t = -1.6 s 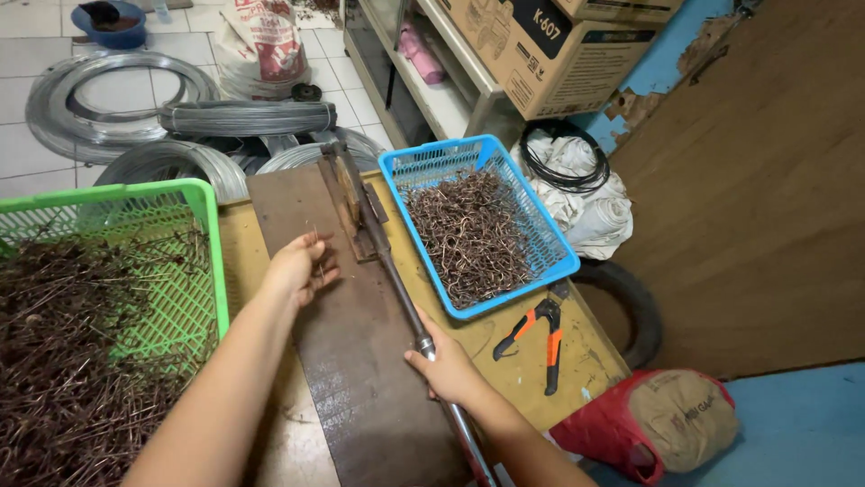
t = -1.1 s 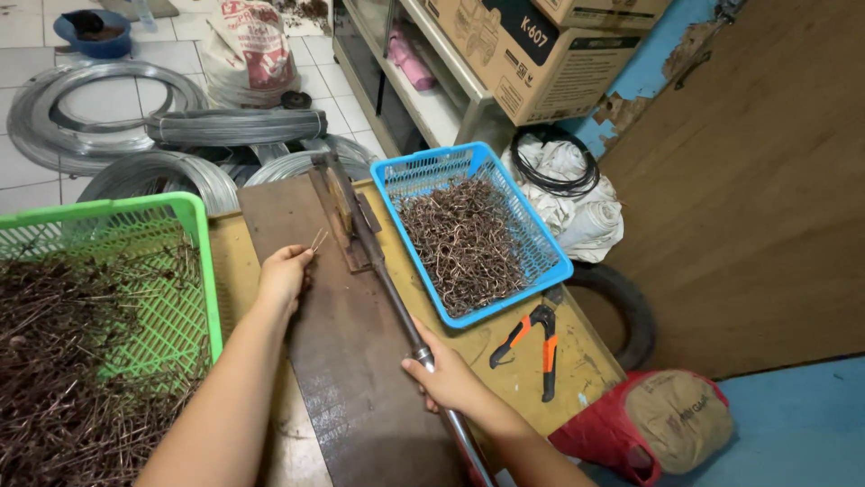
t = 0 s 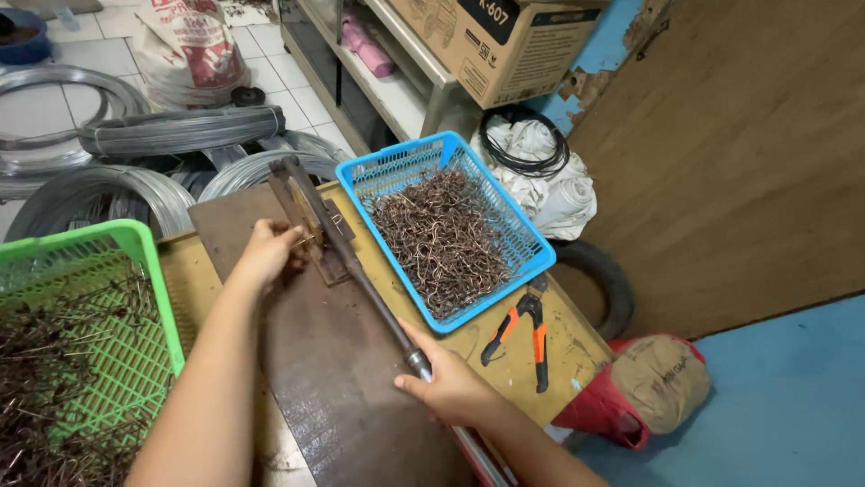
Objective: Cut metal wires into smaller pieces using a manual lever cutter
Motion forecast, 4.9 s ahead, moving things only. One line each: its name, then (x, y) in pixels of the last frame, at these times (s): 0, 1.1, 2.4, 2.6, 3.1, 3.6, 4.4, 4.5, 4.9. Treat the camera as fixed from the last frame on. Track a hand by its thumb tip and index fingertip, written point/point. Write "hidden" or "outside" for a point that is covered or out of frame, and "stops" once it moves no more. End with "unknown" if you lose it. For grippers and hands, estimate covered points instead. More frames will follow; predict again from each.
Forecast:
long steel cutter lever: (388, 318) (383, 323) (383, 317) (385, 318) (387, 317) (387, 323) (387, 292) stops
small bunch of copper-colored wires: (305, 239) (315, 238) (327, 239) (327, 239) (327, 239) (318, 243) (312, 246) (312, 246) (320, 277)
left hand: (302, 226)/(290, 225) (307, 238)/(310, 242) (446, 312)/(446, 263) (449, 310)/(448, 261) (451, 310)/(443, 263) (309, 244)/(291, 225) (301, 250)/(301, 245) (300, 252)/(302, 248) (310, 278)/(314, 276)
right hand: (399, 378)/(398, 316) (398, 382)/(393, 324) (408, 384)/(406, 367) (407, 377)/(404, 360) (410, 377)/(406, 357) (402, 376)/(407, 355) (408, 356)/(412, 302) stops

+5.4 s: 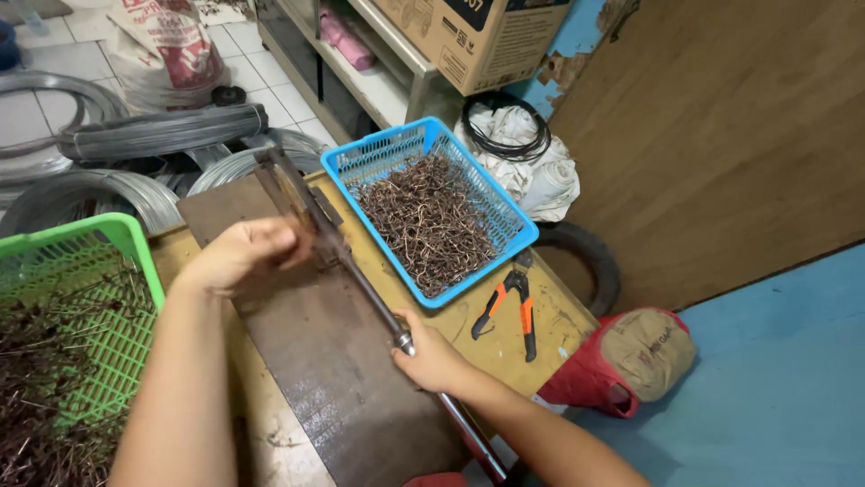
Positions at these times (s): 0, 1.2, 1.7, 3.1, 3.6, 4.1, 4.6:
small bunch of copper-colored wires: hidden hidden hidden hidden (117, 335) (121, 324) (112, 314)
left hand: (300, 239)/(307, 234) (135, 343)/(74, 329) (170, 382)/(166, 368) (197, 410)/(189, 398) (154, 342)/(126, 326) (130, 347)/(135, 319) (138, 333)/(82, 299)
right hand: (392, 353)/(392, 314) (390, 354)/(379, 298) stops

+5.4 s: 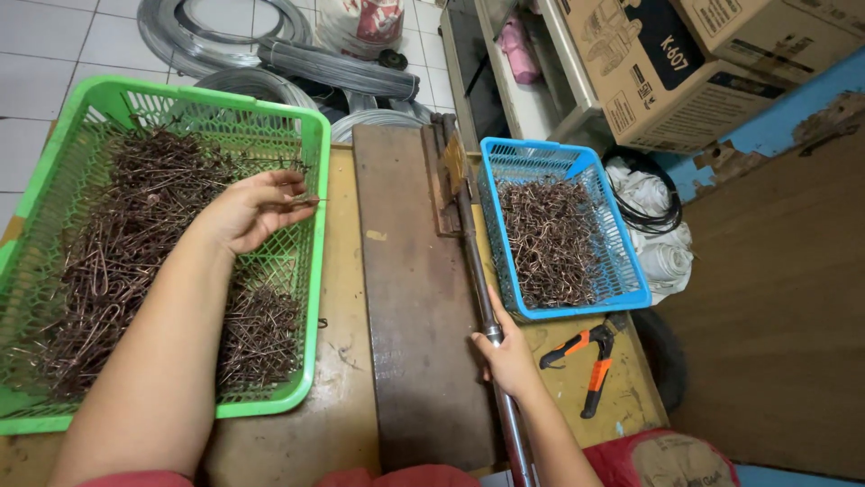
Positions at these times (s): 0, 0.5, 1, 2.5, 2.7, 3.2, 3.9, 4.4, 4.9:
long steel cutter lever: (482, 287) (483, 287) (484, 288) (495, 268) (492, 275) (493, 274) (486, 284) (481, 281) (482, 276)
small bunch of copper-colored wires: (301, 200) (308, 205) (289, 189) (439, 192) (438, 192) (438, 191) (465, 190) stops
left hand: (293, 202)/(299, 174) (302, 206)/(302, 181) (295, 186)/(298, 173) (432, 190)/(432, 186) (430, 189)/(430, 183) (428, 189)/(427, 194) (432, 168)/(424, 161) (544, 287)/(551, 236) (544, 291)/(552, 241)
right hand: (474, 338)/(488, 288) (474, 337)/(488, 286) (475, 338)/(489, 287) (489, 329)/(501, 277) (486, 335)/(497, 284) (487, 334)/(499, 283) (482, 336)/(492, 286) (472, 333)/(489, 335) (476, 339)/(484, 337)

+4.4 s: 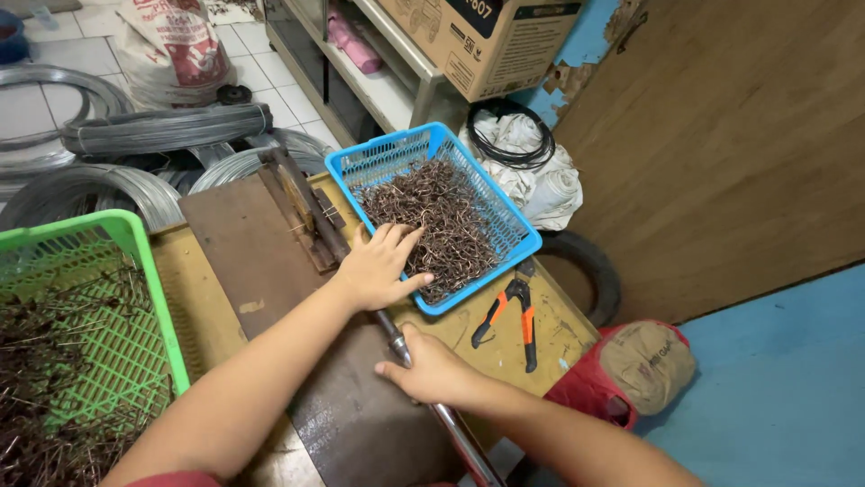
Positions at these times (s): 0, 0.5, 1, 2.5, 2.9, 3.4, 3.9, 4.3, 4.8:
long steel cutter lever: (373, 302) (374, 296) (371, 297) (373, 305) (371, 307) (374, 275) (380, 307) stops
small bunch of copper-colored wires: (312, 222) (312, 222) (312, 222) (304, 229) (296, 231) (305, 247) (267, 275) hidden hidden
left hand: (434, 279)/(423, 226) (436, 282)/(426, 230) (435, 281)/(427, 231) (289, 230)/(295, 224) (288, 231)/(293, 227) (294, 247)/(297, 243) (249, 266)/(238, 273) (240, 197)/(244, 177) (230, 221)/(225, 218)
right hand: (384, 357)/(403, 349) (393, 360)/(401, 352) (396, 359)/(396, 351) (387, 361)/(398, 353) (386, 367)/(392, 325) (400, 340)/(400, 278) (395, 362)/(400, 312) (395, 360)/(398, 312) (384, 363)/(376, 307)

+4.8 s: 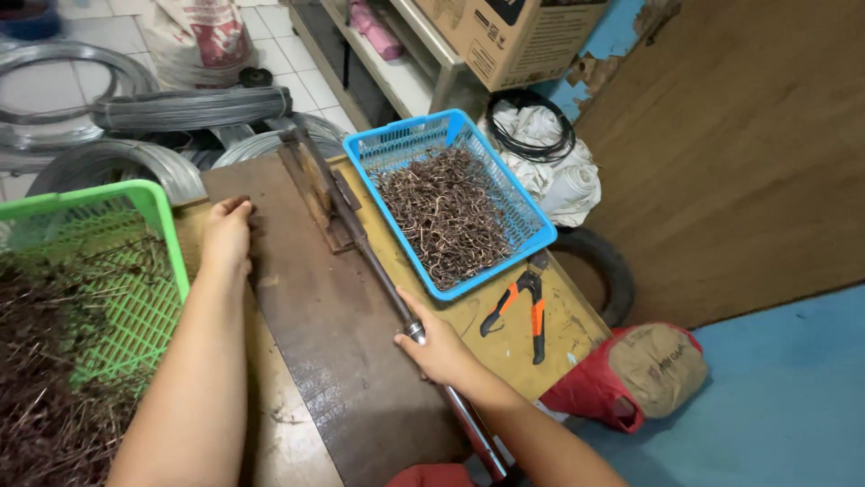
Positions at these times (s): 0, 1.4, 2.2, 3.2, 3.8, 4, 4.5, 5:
small bunch of copper-colored wires: hidden hidden (108, 266) (118, 276) (156, 303) (114, 272) (108, 279) (181, 254)
left hand: (251, 197)/(246, 194) (175, 359)/(180, 368) (107, 264)/(116, 260) (112, 271)/(116, 264) (153, 299)/(148, 294) (114, 275)/(119, 266) (106, 270)/(112, 266) (174, 257)/(180, 251)

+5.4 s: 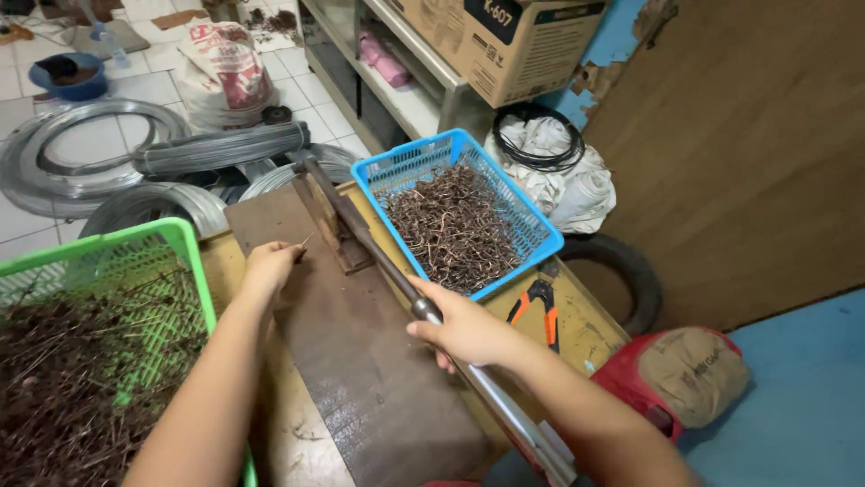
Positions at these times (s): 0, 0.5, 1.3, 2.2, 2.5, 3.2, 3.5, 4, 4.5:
long steel cutter lever: (392, 269) (392, 274) (399, 297) (396, 305) (397, 303) (397, 298) (396, 296) (397, 300) (395, 308)
small bunch of copper-colored wires: (303, 245) (329, 230) (325, 238) (333, 234) stops
left hand: (305, 249)/(302, 251) (322, 230)/(322, 232) (321, 239)/(312, 231) (328, 238)/(327, 240) (382, 251)/(381, 213) (446, 292)/(450, 247) (446, 295)/(451, 250) (448, 296)/(452, 250) (428, 278)/(428, 248)
right hand: (414, 332)/(408, 280) (412, 334)/(404, 283) (412, 353)/(409, 301) (407, 352)/(405, 307) (406, 351)/(400, 302) (403, 357)/(421, 354) stops

